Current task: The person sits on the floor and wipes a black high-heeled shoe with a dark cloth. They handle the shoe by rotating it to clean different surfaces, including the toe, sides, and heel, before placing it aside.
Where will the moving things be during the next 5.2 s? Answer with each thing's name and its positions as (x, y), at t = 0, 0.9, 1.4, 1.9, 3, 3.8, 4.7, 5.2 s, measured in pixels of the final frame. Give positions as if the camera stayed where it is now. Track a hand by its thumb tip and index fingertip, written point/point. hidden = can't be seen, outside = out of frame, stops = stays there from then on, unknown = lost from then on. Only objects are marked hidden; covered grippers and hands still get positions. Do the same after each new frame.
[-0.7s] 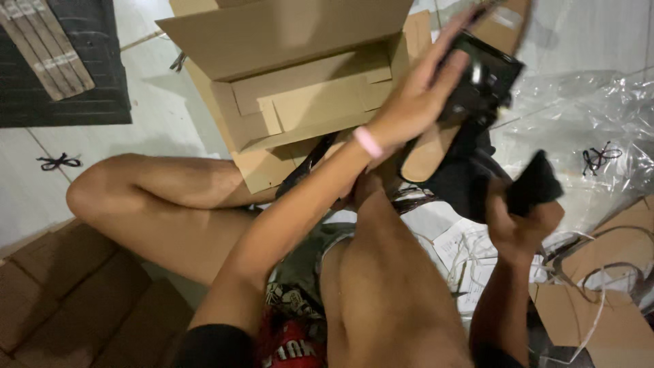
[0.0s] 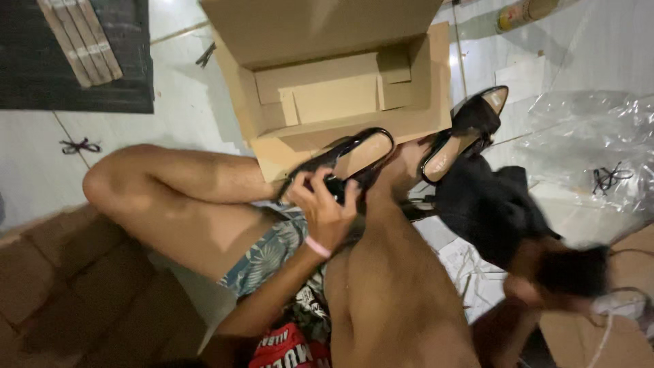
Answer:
black pointed shoe with pearl bow: (336, 166) (379, 155) (393, 180) (399, 184) (379, 117) (390, 108) (485, 115) (404, 166)
dark wiping cloth: (501, 220) (458, 183) (479, 182) (482, 171) (454, 168) (459, 205) (519, 243) (453, 211)
left hand: (352, 188)/(324, 169) (355, 170)/(368, 108) (348, 203)/(379, 176) (350, 203)/(386, 179) (370, 127)/(366, 64) (381, 141)/(371, 68) (465, 147)/(471, 97) (384, 195)/(375, 196)
right hand: (532, 232)/(572, 233) (428, 182)/(442, 178) (464, 184)/(469, 178) (460, 184)/(472, 184) (446, 187)/(453, 184) (466, 233)/(463, 220) (597, 262)/(589, 246) (483, 226)/(482, 214)

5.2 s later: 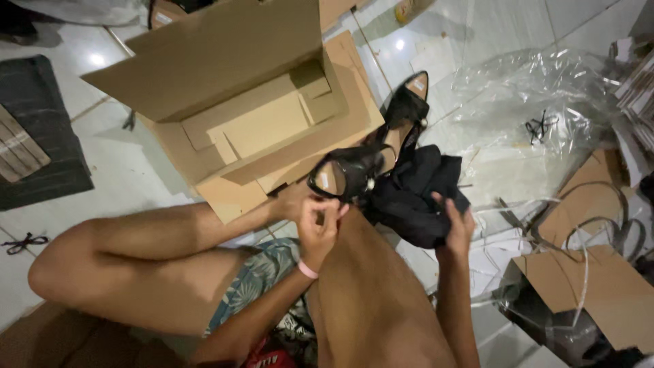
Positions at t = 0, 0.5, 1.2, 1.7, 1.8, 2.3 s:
black pointed shoe with pearl bow: (353, 171) (346, 166) (416, 137) (405, 124) stops
dark wiping cloth: (417, 196) (420, 195) (439, 178) (515, 166) (517, 156) (460, 109)
left hand: (344, 202)/(337, 206) (303, 176)/(292, 168) (384, 188)/(390, 160) outside outside outside
right hand: (447, 203)/(444, 191) (452, 198)/(448, 190) (478, 161)/(484, 143) (624, 148)/(640, 144) (618, 123)/(634, 116) (473, 56)/(486, 37)

